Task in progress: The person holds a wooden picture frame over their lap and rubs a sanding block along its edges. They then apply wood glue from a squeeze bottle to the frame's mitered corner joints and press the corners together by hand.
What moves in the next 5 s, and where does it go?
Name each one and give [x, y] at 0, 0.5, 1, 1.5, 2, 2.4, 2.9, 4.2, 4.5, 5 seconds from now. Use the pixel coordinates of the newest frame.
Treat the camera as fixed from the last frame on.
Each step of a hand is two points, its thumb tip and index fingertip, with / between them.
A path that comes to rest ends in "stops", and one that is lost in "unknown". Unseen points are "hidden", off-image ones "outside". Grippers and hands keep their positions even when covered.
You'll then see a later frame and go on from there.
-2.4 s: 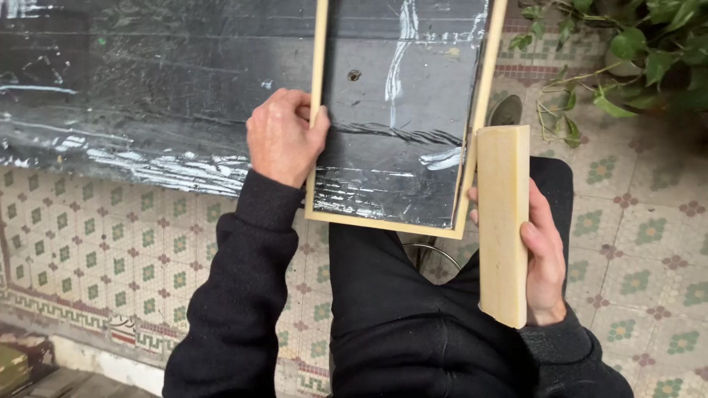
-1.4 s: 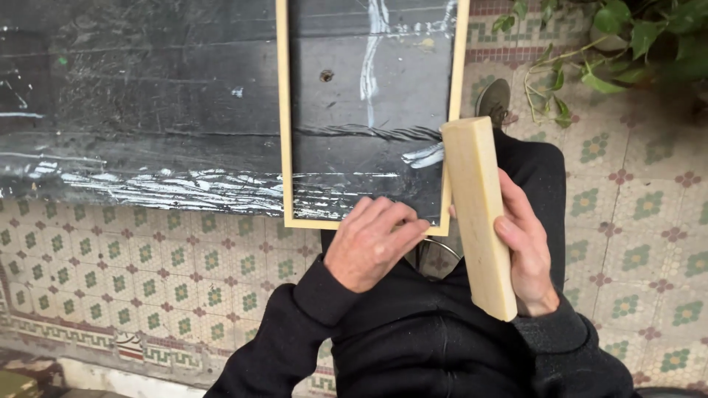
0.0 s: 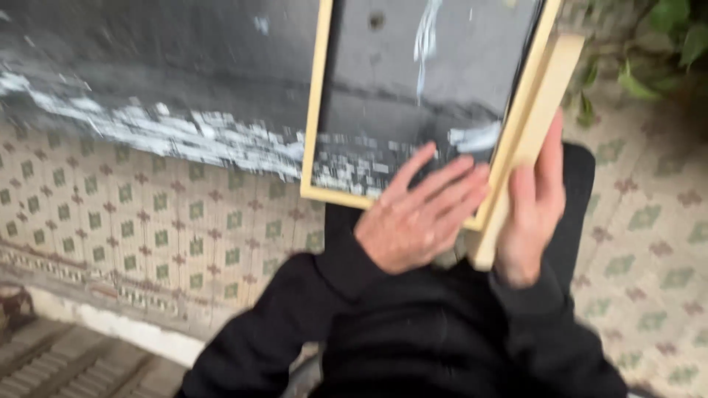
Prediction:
light wooden picture frame: [426, 77] [428, 66] [418, 58] [429, 56] [426, 61] [420, 56] [420, 57] [409, 57] [419, 71] [394, 86]
long wooden sanding block: [527, 149] [487, 247] [494, 227] [494, 214] [497, 158] [486, 213] [498, 176] [527, 74] [536, 84] [519, 144]
left hand: [455, 217]/[484, 181] [454, 217]/[483, 177] [449, 213]/[486, 172] [451, 208]/[487, 166] [443, 202]/[477, 163] [443, 200]/[477, 161] [449, 201]/[484, 159] [445, 214]/[471, 171] [451, 220]/[474, 178] [442, 223]/[467, 195]
right hand: [515, 186]/[548, 137] [488, 241]/[520, 190] [491, 224]/[521, 171] [483, 230]/[519, 180] [489, 177]/[522, 121] [474, 235]/[507, 185] [485, 197]/[527, 139] [523, 82]/[559, 28] [530, 90]/[569, 37] [522, 145]/[550, 90]

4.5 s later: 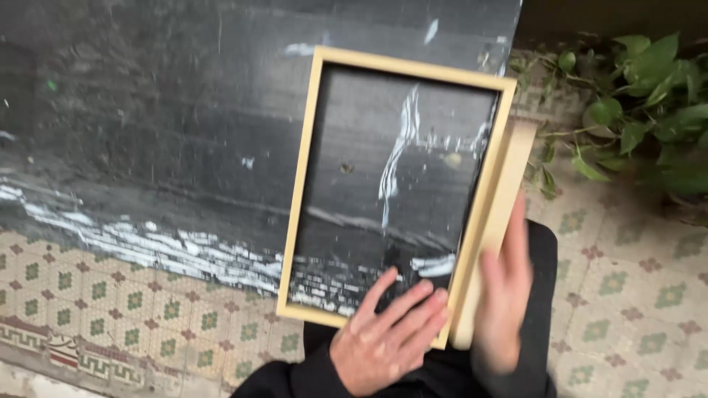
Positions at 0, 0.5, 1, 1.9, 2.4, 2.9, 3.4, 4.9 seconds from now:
light wooden picture frame: [393, 197] [371, 204] [358, 201] [362, 215] [391, 205] [401, 195] [400, 181] [393, 173]
long wooden sanding block: [492, 232] [481, 282] [477, 271] [502, 221] [495, 219] [504, 189] [468, 310] [456, 320]
left hand: [423, 341]/[442, 307] [415, 339]/[438, 314] [407, 335]/[426, 310] [411, 340]/[428, 312] [427, 335]/[448, 305] [433, 333]/[450, 302] [428, 324]/[448, 293] [423, 311]/[437, 279]
right hand: [487, 242]/[519, 191] [483, 283]/[507, 230] [475, 293]/[495, 246] [489, 248]/[518, 182] [493, 229]/[514, 178] [504, 189]/[530, 140] [473, 312]/[501, 268] [455, 314]/[486, 270]

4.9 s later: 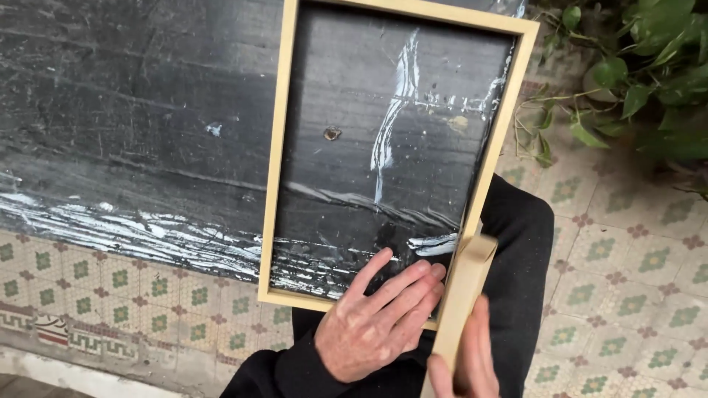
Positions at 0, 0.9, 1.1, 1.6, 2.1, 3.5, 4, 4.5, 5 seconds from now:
light wooden picture frame: [387, 166] [389, 166] [386, 174] [383, 184] [384, 191] [366, 217] [365, 203] [361, 214] [360, 207]
long wooden sanding block: [456, 329] [468, 296] [507, 176] [501, 149] [510, 180] [501, 176] [512, 95] [506, 80] [531, 26]
left hand: [420, 319]/[437, 286] [415, 320]/[435, 284] [416, 317]/[433, 291] [410, 328]/[435, 296] [414, 344]/[439, 312] [419, 327]/[429, 314] [412, 336]/[428, 312] [397, 344]/[426, 308] [392, 338]/[423, 302]
right hand: [454, 322]/[489, 275] [465, 312]/[497, 268] [498, 189]/[548, 134] [492, 159]/[534, 108] [488, 205]/[533, 148] [494, 197]/[541, 136] [494, 129]/[526, 64] [489, 111]/[518, 44] [516, 55]/outside

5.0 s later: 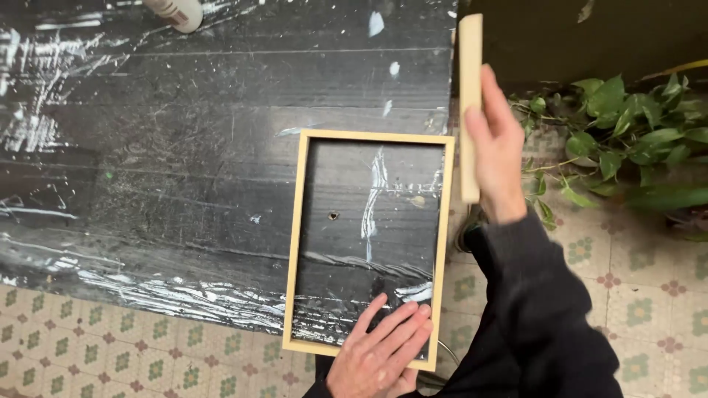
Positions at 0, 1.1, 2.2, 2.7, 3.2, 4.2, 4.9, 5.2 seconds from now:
light wooden picture frame: [368, 245] [363, 243] [371, 226] [374, 213] [388, 211] [389, 216] [387, 215] [377, 214]
long wooden sanding block: [470, 108] [455, 133] [461, 136] [461, 138] [478, 212] [496, 135] [491, 289] [485, 290]
left hand: [403, 360]/[425, 322] [410, 354]/[419, 316] [420, 360]/[433, 309] [419, 342]/[437, 294] [423, 338]/[446, 292] [418, 340]/[436, 296] [424, 340]/[439, 293] [435, 365]/[452, 345]
right hand: [462, 127]/[480, 82] [453, 138]/[472, 96] [454, 153]/[474, 104] [453, 155]/[469, 115] [470, 231]/[494, 190] [512, 118]/[515, 130] [494, 288]/[495, 261] [490, 286]/[489, 261]

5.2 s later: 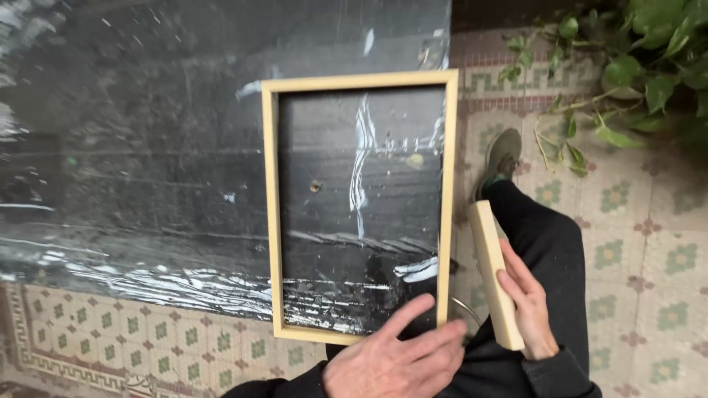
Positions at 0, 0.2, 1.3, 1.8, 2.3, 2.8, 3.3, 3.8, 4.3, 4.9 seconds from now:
light wooden picture frame: [360, 208] [356, 216] [392, 263] [351, 238] [325, 265] [336, 236] [345, 242] [337, 228] [341, 231] [326, 231]
long wooden sanding block: [496, 276] [493, 279] [595, 352] [507, 342] [488, 320] [513, 304] [474, 277] [473, 236] [477, 194] [461, 263]
left hand: [430, 375]/[449, 352] [417, 364]/[423, 350] [299, 190]/[295, 178] [229, 251]/[221, 243] [320, 315]/[296, 285] [433, 337]/[428, 327] [437, 342]/[449, 295] [434, 333]/[439, 293] [431, 336]/[440, 296] [424, 335]/[430, 296]
right hand: [500, 273]/[500, 244] [497, 276]/[497, 245] [627, 371]/[587, 302] [522, 367]/[502, 273] [510, 345]/[485, 277] [533, 330]/[511, 257] [468, 289]/[495, 238] [465, 245]/[491, 194] [476, 192]/[501, 133] [456, 276]/[481, 219]

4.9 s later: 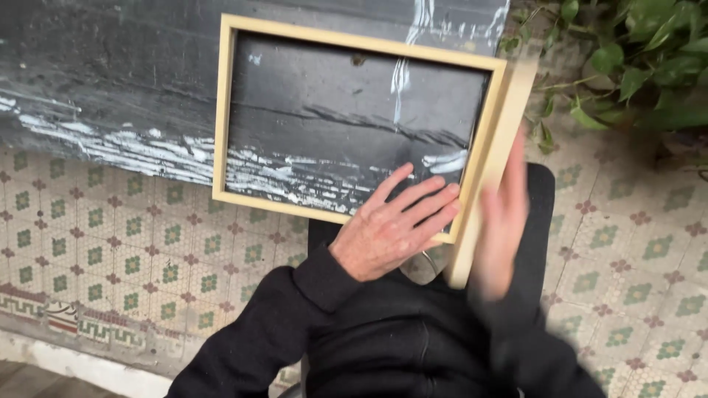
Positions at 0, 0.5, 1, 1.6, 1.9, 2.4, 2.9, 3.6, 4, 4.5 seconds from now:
light wooden picture frame: [354, 127] [353, 127] [360, 130] [378, 129] [378, 128] [358, 134] [355, 135] [355, 125] stops
long wooden sanding block: [492, 171] [478, 228] [479, 231] [488, 165] [470, 228] [472, 210] [492, 163] [506, 95] [503, 118] [502, 128]
right hand: [490, 180]/[519, 132] [479, 236]/[507, 191] [486, 210]/[515, 162] [485, 167]/[514, 116] [460, 236]/[491, 183] [463, 220]/[492, 167] [488, 166]/[522, 120] [501, 101]/[534, 57] [497, 125]/[531, 80] [497, 135]/[534, 89]

